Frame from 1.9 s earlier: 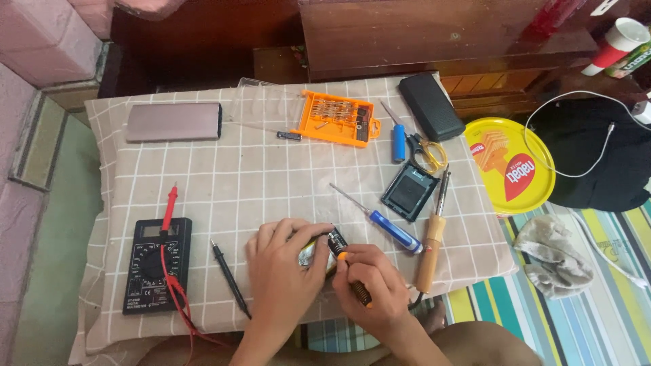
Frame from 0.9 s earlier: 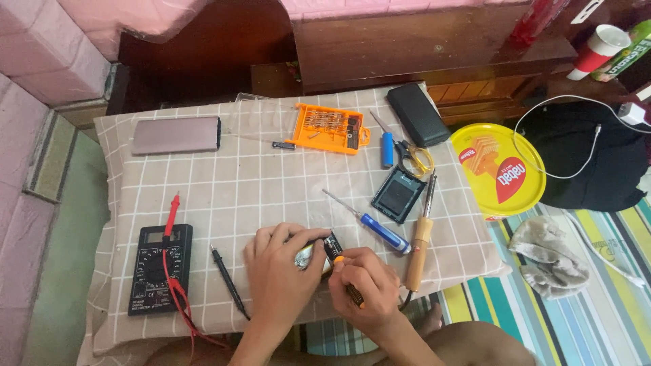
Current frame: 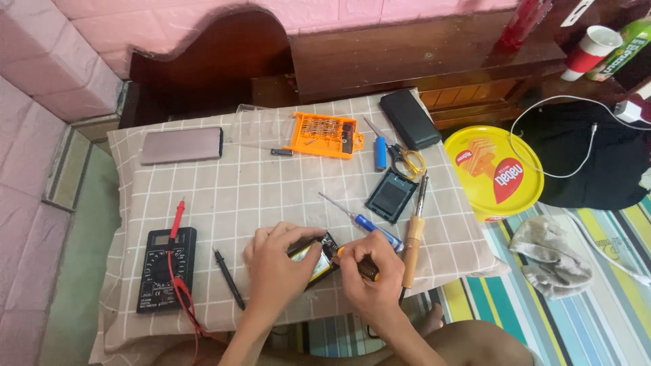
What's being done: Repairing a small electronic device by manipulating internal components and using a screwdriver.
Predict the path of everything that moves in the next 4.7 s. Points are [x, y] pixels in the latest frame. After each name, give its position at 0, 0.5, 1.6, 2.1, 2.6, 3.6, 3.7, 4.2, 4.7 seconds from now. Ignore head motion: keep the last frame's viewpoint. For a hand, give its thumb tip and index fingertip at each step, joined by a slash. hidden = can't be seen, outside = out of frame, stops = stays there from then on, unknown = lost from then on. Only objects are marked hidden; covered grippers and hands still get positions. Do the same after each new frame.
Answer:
opened black power bank with exposed battery: [315, 260] [316, 262] [328, 269] [332, 270] stops
right hand: [348, 246]/[358, 268] [349, 244]/[361, 266] [354, 253]/[365, 271] [351, 254]/[365, 269] [351, 254]/[365, 269] [348, 248]/[368, 257] stops

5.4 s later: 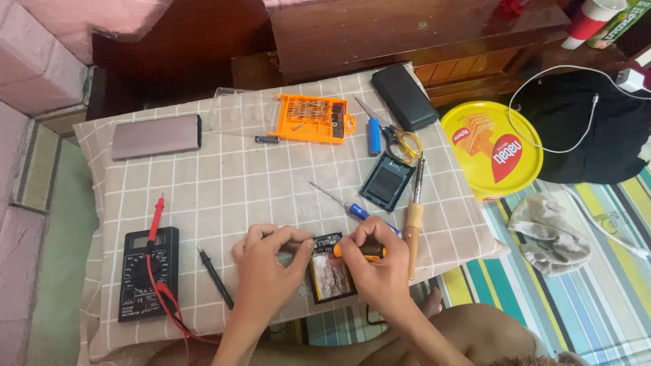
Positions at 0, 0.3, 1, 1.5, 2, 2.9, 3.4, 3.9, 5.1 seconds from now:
orange and black screwdriver: [363, 251] [371, 246] [373, 249] [374, 250] [375, 253] [370, 244] [381, 241] [375, 252] [369, 242]
left hand: [311, 243]/[316, 243] [308, 243]/[317, 242] [312, 245]/[318, 241] [305, 239]/[307, 230] [254, 253]/[262, 279] [334, 278]/[318, 233] [335, 273]/[311, 224] stops
right hand: [347, 237]/[361, 250] [352, 234]/[369, 247] [355, 235]/[371, 247] [358, 235]/[375, 248] [358, 236]/[375, 251] [349, 233]/[363, 241] [368, 226]/[378, 236] [355, 250]/[362, 248] [353, 238]/[360, 243]

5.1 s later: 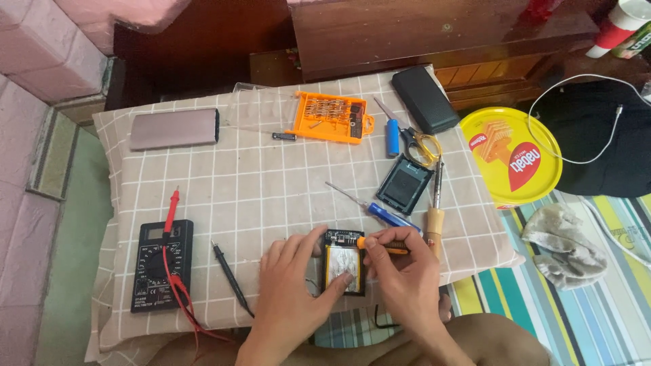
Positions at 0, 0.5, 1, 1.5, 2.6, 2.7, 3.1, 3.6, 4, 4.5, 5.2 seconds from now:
opened black power bank with exposed battery: [344, 262] [343, 263] [344, 263] [343, 263] [344, 262] [344, 261] [325, 228] stops
orange and black screwdriver: [386, 245] [386, 246] [385, 246] [385, 249] [389, 251] [407, 249] [447, 237] [336, 292] [303, 267] [301, 252] [302, 251]
blue and grey screwdriver: [384, 215] [384, 215] [384, 215] [384, 215] [384, 215] [384, 215] [384, 215] [384, 215] [386, 219] [439, 199] [473, 215]
left hand: [350, 272]/[328, 227] [349, 272]/[327, 228] [350, 273]/[328, 227] [348, 274]/[324, 225] [369, 290]/[314, 220] [366, 289]/[317, 219] [291, 251]/[268, 209] [323, 289]/[337, 283] [310, 269]/[305, 240] [313, 254]/[310, 243] [315, 254]/[312, 244]
right hand: [369, 240]/[376, 246] [370, 240]/[377, 245] [370, 240]/[376, 246] [369, 241]/[377, 250] [373, 243]/[383, 253] [393, 239]/[404, 251] [435, 224]/[450, 231] [339, 305]/[343, 308] [387, 235]/[401, 214] [445, 213]/[442, 196] [466, 200]/[473, 209]

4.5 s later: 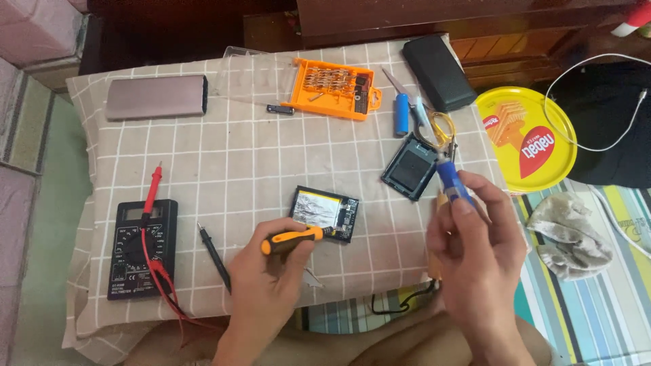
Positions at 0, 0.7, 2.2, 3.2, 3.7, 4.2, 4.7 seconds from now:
blue and grey screwdriver: [454, 185] [491, 204] [444, 232] [375, 296] [373, 298] stops
right hand: [460, 201]/[457, 181] [482, 187]/[489, 197] [411, 210]/[413, 218] [350, 276]/[362, 268] [350, 277]/[362, 270] [349, 274]/[359, 268] [344, 273]/[358, 272]

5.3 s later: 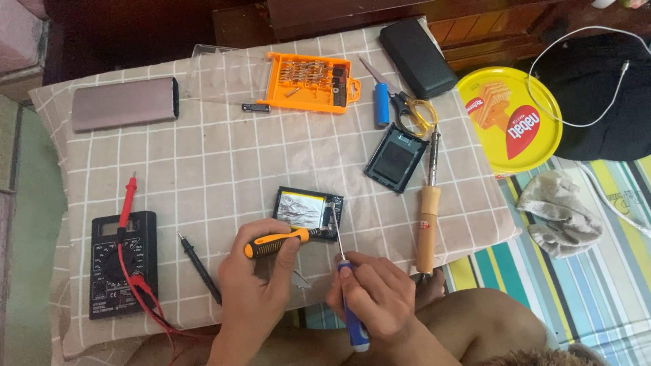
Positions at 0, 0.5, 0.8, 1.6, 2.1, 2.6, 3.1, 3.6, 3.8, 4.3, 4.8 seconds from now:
right hand: [339, 271]/[351, 291] [337, 271]/[350, 292] [337, 271]/[349, 291] [330, 282]/[341, 285] [326, 279]/[342, 283] [328, 274]/[341, 268] [320, 272]/[335, 284] [326, 276]/[336, 267] [319, 274]/[334, 275] [336, 270]/[345, 264] [326, 269]/[338, 280]

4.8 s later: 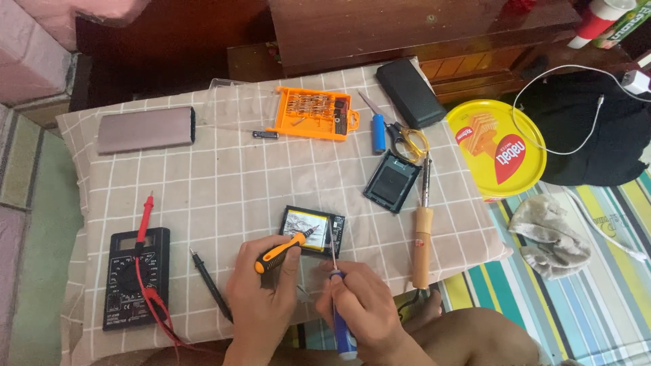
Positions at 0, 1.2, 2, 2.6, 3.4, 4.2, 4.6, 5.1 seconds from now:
blue and grey screwdriver: [342, 309] [343, 316] [344, 309] [354, 305] [352, 307] [353, 302] [349, 306] [340, 308]
right hand: [328, 284]/[339, 295] [323, 290]/[336, 300] [331, 284]/[344, 300] [331, 293]/[340, 276] [328, 291]/[341, 288] [334, 286]/[341, 280] [331, 286]/[336, 277] [322, 292]/[331, 303]

